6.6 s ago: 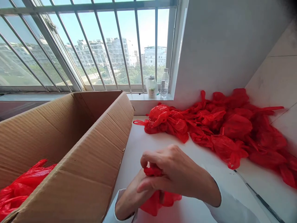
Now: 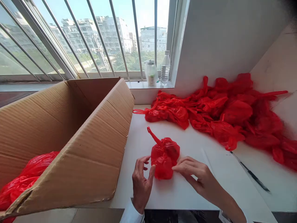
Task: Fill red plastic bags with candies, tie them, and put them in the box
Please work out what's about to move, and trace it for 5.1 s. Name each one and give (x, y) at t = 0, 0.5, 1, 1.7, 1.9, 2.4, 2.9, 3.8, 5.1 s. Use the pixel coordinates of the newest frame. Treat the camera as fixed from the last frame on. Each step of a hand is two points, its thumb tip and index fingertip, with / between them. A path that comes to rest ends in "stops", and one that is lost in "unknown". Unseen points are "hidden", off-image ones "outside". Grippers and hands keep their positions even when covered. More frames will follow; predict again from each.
red plastic bag: (164, 157) (167, 163) (172, 157) (169, 143) (166, 146) (175, 145) (166, 155) stops
left hand: (153, 165)/(152, 159) (155, 163)/(164, 156) (160, 165)/(165, 148) (143, 135)/(143, 134) (144, 148)/(137, 141) (170, 156)/(174, 153) (158, 168)/(162, 147) unknown
right hand: (183, 172)/(172, 171) (169, 147)/(167, 149) (184, 157)/(179, 144) (197, 130)/(199, 129) (195, 132)/(198, 129) (193, 135)/(197, 143) (202, 158)/(198, 157) (187, 162)/(184, 153) (183, 154)/(177, 153)

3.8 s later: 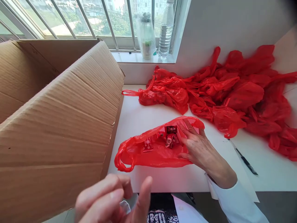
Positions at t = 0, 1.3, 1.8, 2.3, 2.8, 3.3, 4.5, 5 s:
red plastic bag: (158, 147) (158, 145) (158, 146) (158, 149) (158, 148) (158, 148) (164, 147) (164, 146)
right hand: (180, 151)/(178, 142) (177, 142)/(170, 141) (167, 142)/(158, 141) (164, 139)/(161, 138) (162, 144)/(159, 136) (160, 146)/(163, 141) (178, 146)/(172, 142) (171, 142)/(171, 141)

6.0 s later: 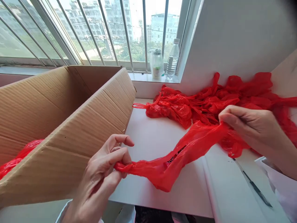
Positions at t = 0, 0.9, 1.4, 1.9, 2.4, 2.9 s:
red plastic bag: (169, 164) (176, 161) (169, 167) (168, 163) (164, 172) (162, 167)
left hand: (125, 165)/(124, 178) (187, 171)/(176, 142) (172, 142)/(179, 150) (169, 166)/(172, 171) (158, 156)/(166, 158) (149, 167)/(153, 172)
right hand: (215, 127)/(219, 134) (183, 143)/(173, 152) (178, 140)/(178, 141) (180, 153)/(171, 153) (171, 147)/(166, 149) (184, 144)/(180, 145)

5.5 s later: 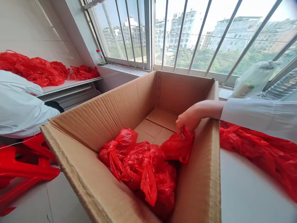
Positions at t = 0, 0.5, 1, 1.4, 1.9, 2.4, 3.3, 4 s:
red plastic bag: (178, 146) (194, 133) hidden hidden hidden hidden hidden hidden
red plastic bag: (226, 130) (226, 130) (218, 134) (242, 205) (244, 207) (264, 210) outside outside
right hand: (180, 130)/(174, 129) (229, 88)/(219, 91) (233, 137)/(232, 134) outside/(280, 221) outside outside outside outside

